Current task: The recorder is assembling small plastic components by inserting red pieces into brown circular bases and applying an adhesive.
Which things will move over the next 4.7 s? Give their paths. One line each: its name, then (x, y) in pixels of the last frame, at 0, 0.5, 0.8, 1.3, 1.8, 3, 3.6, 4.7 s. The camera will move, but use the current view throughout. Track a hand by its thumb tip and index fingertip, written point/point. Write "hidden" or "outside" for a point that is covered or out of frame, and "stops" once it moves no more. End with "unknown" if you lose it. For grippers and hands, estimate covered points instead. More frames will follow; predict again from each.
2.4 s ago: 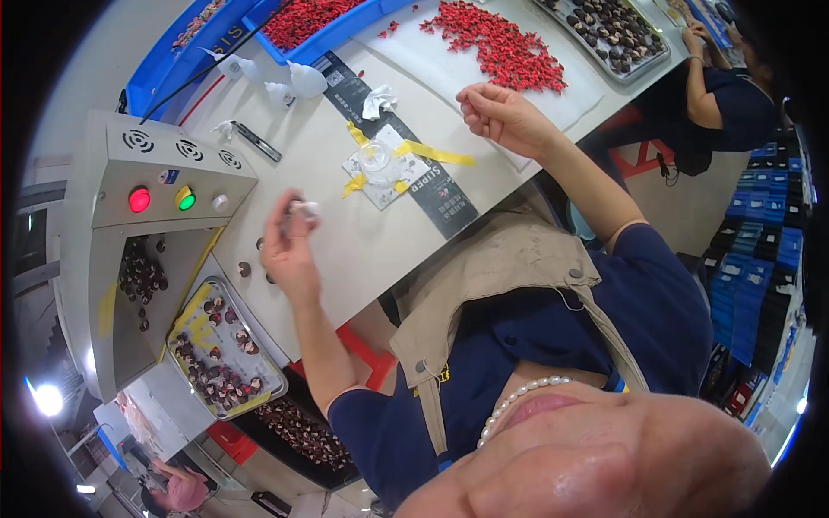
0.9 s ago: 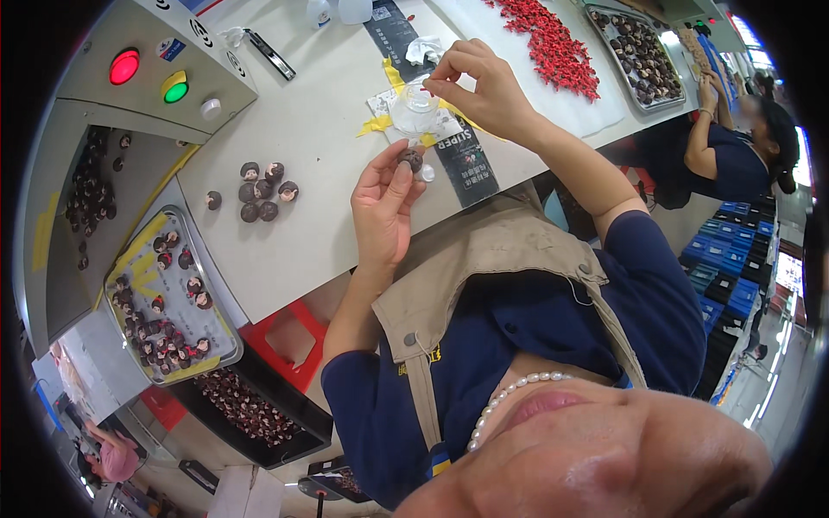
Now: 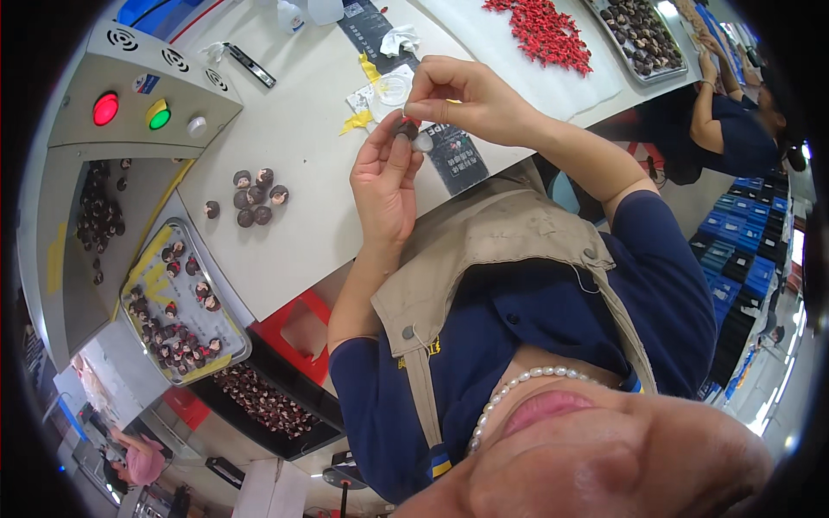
brown round doll head: (404, 129) (410, 132) (415, 131) (422, 132) (447, 127) (192, 289) hidden hidden
small red plastic piece: (405, 117) (420, 127) (425, 126) (432, 129) (437, 129) hidden hidden hidden
left hand: (401, 139)/(396, 114) (409, 140)/(400, 115) (414, 138)/(402, 114) (428, 140)/(411, 113) (409, 125)/(440, 100) (198, 283)/(180, 289) (196, 243)/(175, 238) (239, 236)/(223, 230)
right hand: (415, 112)/(420, 109) (426, 119)/(432, 116) (433, 119)/(438, 112) (432, 119)/(445, 118) (445, 153)/(444, 115) (513, 52)/(526, 51) (534, 47)/(540, 45) (549, 50)/(547, 46)

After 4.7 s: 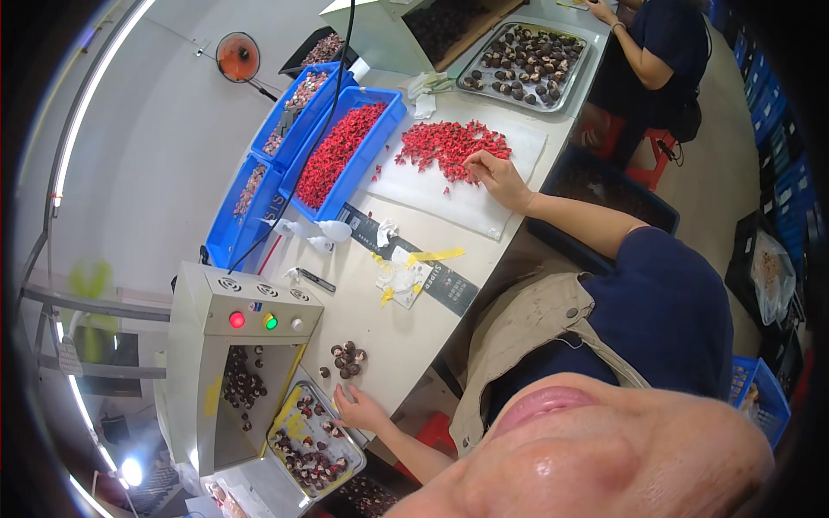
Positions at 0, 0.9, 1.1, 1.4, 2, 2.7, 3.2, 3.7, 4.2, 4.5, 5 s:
left hand: (351, 387)/(339, 386) (352, 388)/(343, 388) (351, 387)/(342, 386) (351, 384)/(342, 383) (350, 387)/(342, 386) (343, 394)/(340, 392) (338, 398)/(337, 397) (349, 389)/(345, 387) (355, 376)/(348, 377) stops
right hand: (472, 166)/(470, 163) (469, 177)/(467, 175) (471, 176)/(469, 175) (473, 178)/(471, 176) (463, 180)/(464, 178) (462, 181)/(462, 180) (467, 184)/(467, 184) (472, 172)/(471, 173) (491, 153)/(489, 155) (482, 164)/(481, 165) (469, 175)/(468, 174)

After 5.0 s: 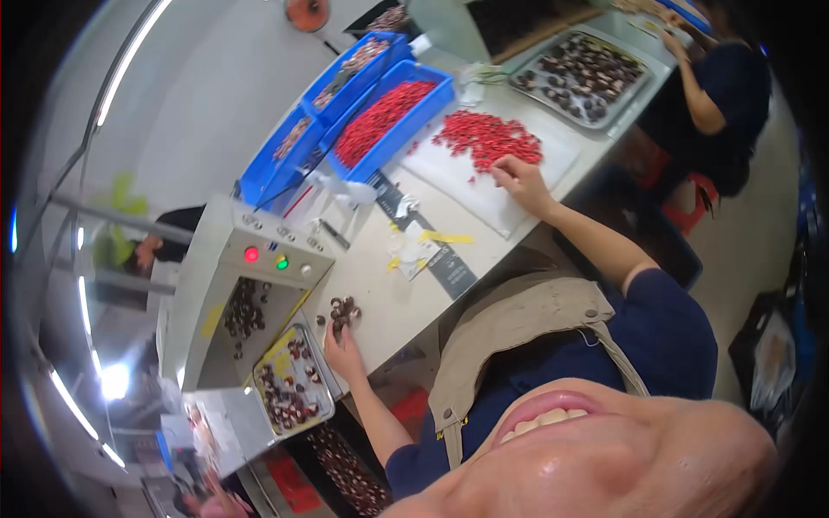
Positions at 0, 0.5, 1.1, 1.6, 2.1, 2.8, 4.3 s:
left hand: (346, 328)/(332, 323) (341, 330)/(327, 326) (345, 334)/(328, 327) (346, 339)/(331, 332) (344, 335)/(333, 328) (344, 335)/(335, 330) (215, 384)/(135, 383)
right hand: (495, 171)/(495, 170) (490, 172)/(491, 172) (495, 176)/(495, 173) (498, 180)/(498, 174) (497, 177)/(497, 171) (496, 180)/(496, 173) (738, 182)/(749, 89)

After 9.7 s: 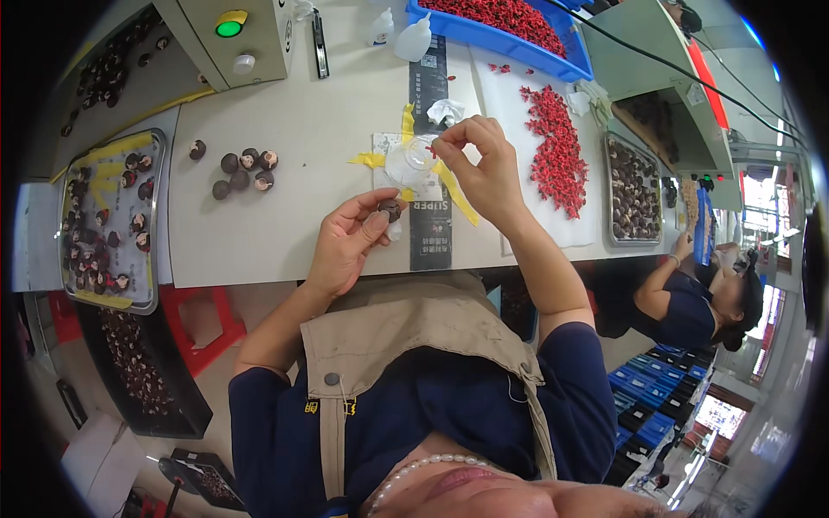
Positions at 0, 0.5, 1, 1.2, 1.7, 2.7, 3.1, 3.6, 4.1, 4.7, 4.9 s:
brown round doll head: (389, 210) (392, 209) (413, 202) (421, 205) (422, 213) (454, 210) (454, 214) (459, 211) (451, 223) (137, 200) hidden
small red plastic piece: (430, 149) (432, 169) (433, 190) (437, 203) (433, 214) (463, 213) (461, 217) (455, 203) (276, 188) (140, 194) hidden
left hand: (384, 216)/(392, 190) (385, 215)/(392, 190) (403, 208)/(411, 184) (409, 210)/(417, 185) (417, 220)/(419, 194) (449, 222)/(448, 196) (451, 228)/(452, 201) (438, 203)/(463, 203) (434, 213)/(454, 212) (151, 196)/(140, 189) (166, 166)/(156, 154)
right hand: (440, 147)/(448, 147) (432, 150)/(434, 149) (443, 179)/(445, 179) (443, 198)/(447, 195) (447, 209)/(452, 206) (474, 210)/(475, 211) (466, 217)/(474, 216) (452, 227)/(477, 199) (467, 232)/(483, 212) (531, 177)/(534, 174) (535, 180)/(538, 175)

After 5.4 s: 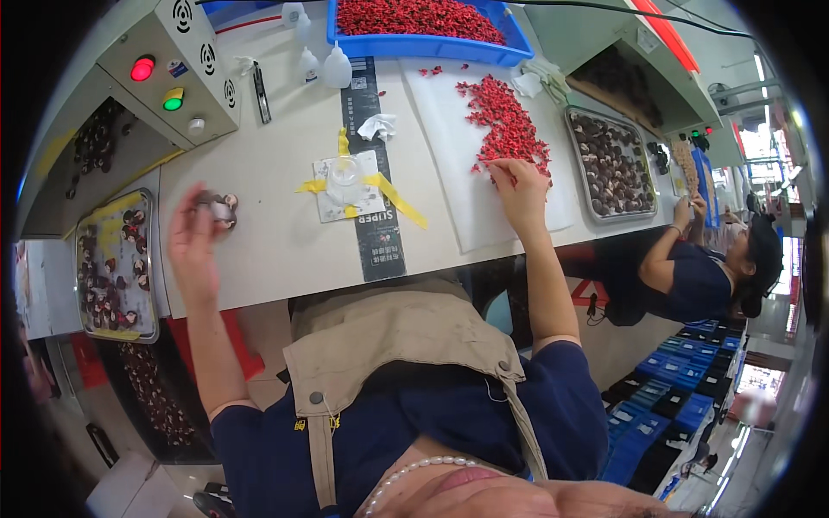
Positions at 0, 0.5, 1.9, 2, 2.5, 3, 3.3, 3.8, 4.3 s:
brown round doll head: (203, 198) (351, 206) (350, 231) (349, 229) (351, 212) (357, 215) (363, 214) (367, 236) hidden
small red plastic piece: hidden hidden (351, 168) (352, 168) (346, 162) (355, 212) (365, 208) (373, 237) hidden
left hand: (204, 209)/(202, 187) (331, 213)/(349, 190) (332, 235)/(345, 212) (333, 234)/(346, 211) (338, 220)/(348, 197) (349, 222)/(352, 199) (356, 223)/(355, 200) (356, 246)/(361, 222) (128, 264)/(118, 259)
right hand: (497, 170)/(498, 165) (473, 175)/(485, 172) (362, 164)/(368, 163) (363, 165)/(368, 165) (359, 161)/(363, 159) (366, 202)/(372, 202) (376, 204)/(382, 203) (393, 230)/(396, 226) (486, 159)/(493, 158)

